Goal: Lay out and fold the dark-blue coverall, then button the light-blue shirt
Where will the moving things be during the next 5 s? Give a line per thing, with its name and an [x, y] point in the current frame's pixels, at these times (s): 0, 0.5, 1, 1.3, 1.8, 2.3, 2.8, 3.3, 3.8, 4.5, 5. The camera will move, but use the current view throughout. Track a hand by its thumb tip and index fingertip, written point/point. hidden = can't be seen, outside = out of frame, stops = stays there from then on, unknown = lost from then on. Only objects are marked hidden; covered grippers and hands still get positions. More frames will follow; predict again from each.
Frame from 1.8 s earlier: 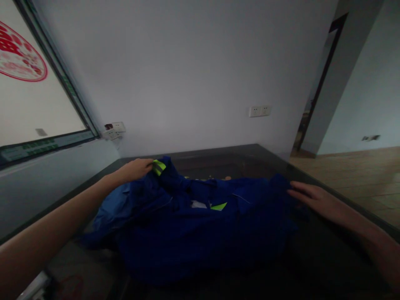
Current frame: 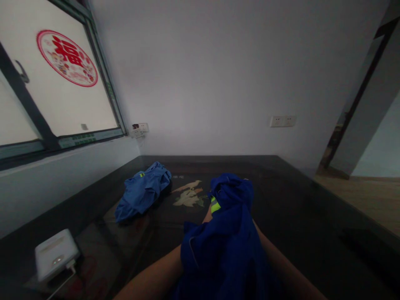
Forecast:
dark-blue coverall with neon stripes: hidden [121, 146] [140, 180] [146, 190] [146, 190] [143, 196] stops

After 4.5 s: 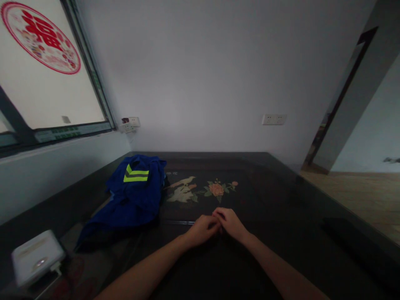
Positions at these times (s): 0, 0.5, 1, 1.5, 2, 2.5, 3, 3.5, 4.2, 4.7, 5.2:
left hand: [219, 225]/[222, 233] [219, 225]/[222, 233] [219, 226]/[222, 233] [219, 226]/[221, 232] [219, 226]/[221, 233] [219, 226]/[221, 233] [219, 226]/[221, 233] [219, 226]/[221, 233] [222, 240]/[222, 243] [139, 164]/[141, 161] [141, 176]/[124, 169]
right hand: [214, 214]/[214, 221] [214, 213]/[213, 222] [214, 213]/[213, 222] [214, 214]/[213, 222] [214, 214]/[214, 221] [214, 213]/[214, 222] [214, 214]/[214, 222] [214, 214]/[213, 221] [211, 214]/[211, 222] [174, 201]/[173, 196] [146, 190]/[151, 177]

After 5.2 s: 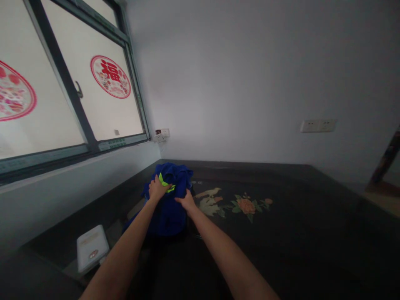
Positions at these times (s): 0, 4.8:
dark-blue coverall with neon stripes: [168, 202] [260, 247]
left hand: [171, 184]/[157, 176] [220, 198]/[216, 188]
right hand: [175, 199]/[180, 185] [283, 203]/[284, 193]

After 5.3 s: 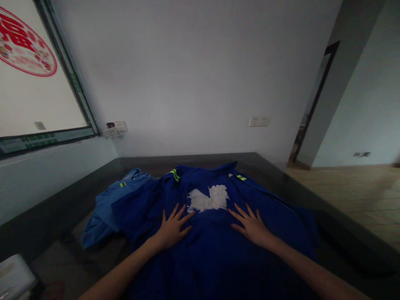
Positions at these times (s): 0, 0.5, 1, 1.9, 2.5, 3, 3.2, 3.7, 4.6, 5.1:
dark-blue coverall with neon stripes: [211, 229] [206, 219] [207, 219] [210, 220] [210, 222] [209, 223] [211, 223] [212, 223] [212, 228] [213, 227]
left hand: [192, 226]/[195, 212] [185, 202]/[188, 194] outside/[229, 260] outside/[218, 294] outside outside outside outside [162, 271]/[162, 249] [152, 240]/[157, 234]
right hand: [231, 224]/[229, 210] [225, 200]/[225, 193] [280, 223]/[283, 226] [306, 197]/[304, 194] [297, 205]/[300, 212] [303, 186]/[306, 188] [305, 169]/[304, 167] outside/[241, 297] [246, 297]/outside [200, 259]/[190, 234]

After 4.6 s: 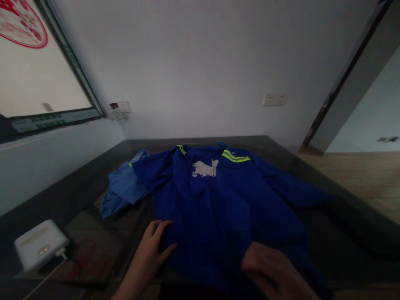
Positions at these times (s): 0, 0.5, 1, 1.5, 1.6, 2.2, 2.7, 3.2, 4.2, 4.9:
left hand: [172, 242]/[172, 224] [161, 216]/[167, 212] [187, 227]/[186, 207] [162, 226]/[158, 204] [158, 235]/[161, 213] [150, 229]/[147, 218] [103, 258]/[117, 247] [112, 264]/[122, 249] [163, 189]/[166, 182] [166, 191]/[166, 185]
right hand: [254, 271]/[247, 277] [208, 235]/[198, 213] [214, 212]/[201, 200] [242, 206]/[233, 191] [248, 207]/[241, 193] [258, 213]/[249, 199] [249, 272]/[232, 269] [245, 298]/[228, 272] [191, 171]/[189, 164] [192, 171]/[191, 167]

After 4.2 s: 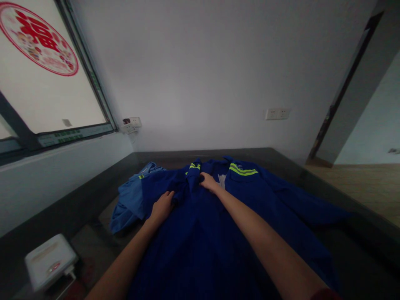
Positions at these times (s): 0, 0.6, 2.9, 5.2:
dark-blue coverall with neon stripes: [224, 223] [224, 222] [228, 221] [229, 233]
right hand: [199, 184]/[197, 177] [200, 185]/[200, 180] [210, 195]/[210, 188] [356, 271]/[359, 267]

